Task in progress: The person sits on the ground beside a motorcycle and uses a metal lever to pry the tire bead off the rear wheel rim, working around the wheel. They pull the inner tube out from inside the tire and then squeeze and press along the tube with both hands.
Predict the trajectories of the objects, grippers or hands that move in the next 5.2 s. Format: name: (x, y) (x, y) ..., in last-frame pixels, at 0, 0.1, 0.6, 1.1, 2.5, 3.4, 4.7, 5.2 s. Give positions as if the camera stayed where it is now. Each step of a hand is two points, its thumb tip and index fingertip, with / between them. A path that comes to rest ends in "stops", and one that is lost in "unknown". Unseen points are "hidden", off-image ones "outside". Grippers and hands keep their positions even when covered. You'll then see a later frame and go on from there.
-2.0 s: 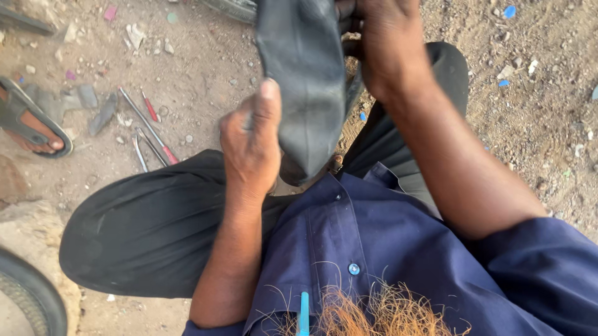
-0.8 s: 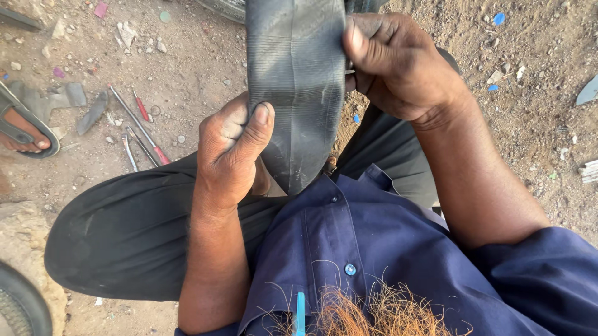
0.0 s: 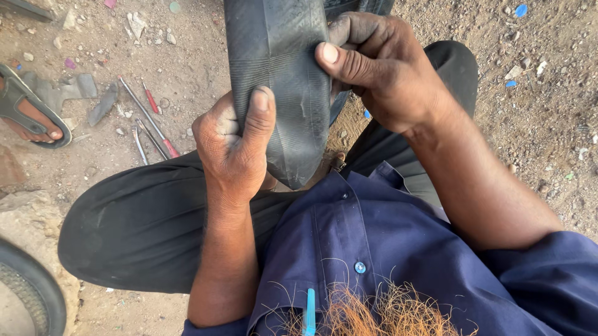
black rubber inner tube: (282, 79) (282, 80) (280, 79) (283, 89) (297, 83) (298, 76) (319, 67) (317, 72)
left hand: (266, 91)/(275, 111) (260, 90)/(272, 110) (290, 106)/(288, 99) (313, 134)/(309, 109) (270, 86)/(290, 78) (272, 84)/(292, 70) (267, 77)/(291, 52) (287, 90)/(281, 78)
right hand: (323, 54)/(320, 57) (312, 73)/(313, 58) (318, 60)/(306, 64) (316, 59)/(309, 61) (310, 48)/(296, 47) (323, 41)/(311, 43) outside (345, 11)/(320, 8)

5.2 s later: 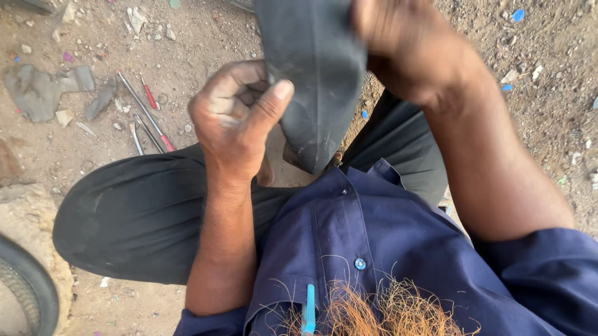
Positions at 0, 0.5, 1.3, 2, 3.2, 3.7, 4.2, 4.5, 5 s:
black rubber inner tube: (316, 70) (310, 74) (304, 68) (193, 75) (291, 71) (296, 70) (297, 71) (294, 70) (288, 69)
left hand: (286, 87)/(280, 75) (270, 80)/(269, 64) (324, 122)/(300, 77) (161, 77)/(204, 56) (278, 89)/(277, 73) (284, 85)/(284, 75) (300, 97)/(302, 67) (302, 98)/(300, 63) (293, 95)/(278, 52)
right hand: (345, 10)/(320, 6) (353, 25)/(338, 52) (387, 1)/(354, 36) outside (331, 45)/(312, 51) (327, 26)/(315, 31) (301, 18)/(296, 10) (303, 12)/(294, 8) (318, 16)/(303, 14)

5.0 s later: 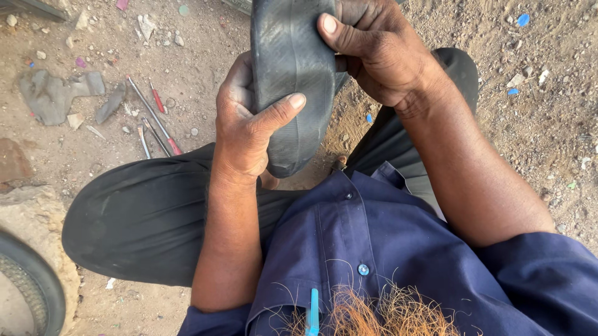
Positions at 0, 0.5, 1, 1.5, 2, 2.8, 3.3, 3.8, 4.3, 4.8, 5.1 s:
black rubber inner tube: (294, 73) (302, 81) (310, 87) (308, 83) (303, 85) (289, 86) (304, 80) (307, 87) (305, 88) (302, 91) (309, 87)
left hand: (300, 98)/(285, 56) (261, 76)/(287, 59) (315, 118)/(313, 87) (313, 110)/(307, 75) (310, 113)/(306, 68) (306, 118)/(304, 88) (302, 134)/(291, 74) (296, 110)/(290, 98) (284, 99)/(280, 117) (282, 94)/(287, 103) (291, 86)/(292, 98)
right hand: (324, 21)/(309, 19) (339, 14)/(327, 20) (321, 40)/(313, 28) (320, 29)/(310, 23) (309, 28)/(300, 26) (314, 44)/(303, 35) (347, 18)/(342, 7) (334, 74)/(325, 56) (333, 103)/(326, 89) (335, 95)/(319, 84) (330, 88)/(318, 76)

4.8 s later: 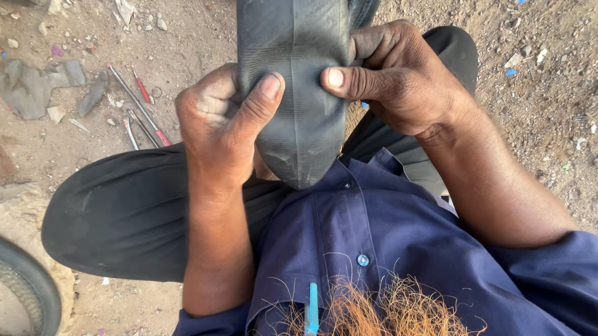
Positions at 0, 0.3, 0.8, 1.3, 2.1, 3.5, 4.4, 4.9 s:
black rubber inner tube: (295, 75) (303, 71) (307, 73) (296, 72) (322, 71) (335, 67) (270, 61) (269, 71)
left hand: (274, 79)/(279, 88) (284, 70)/(285, 83) (278, 60)/(293, 74) (270, 52)/(282, 76) (282, 71)/(308, 79) (311, 116)/(300, 42) (280, 72)/(241, 28) (247, 81)/(228, 14)
right hand: (331, 79)/(314, 67) (326, 71)/(313, 58) (337, 46)/(323, 59) (332, 66)/(322, 61) (334, 38)/(321, 30) (355, 64)/(345, 63) (322, 39)/(314, 61) (306, 54)/(291, 30)

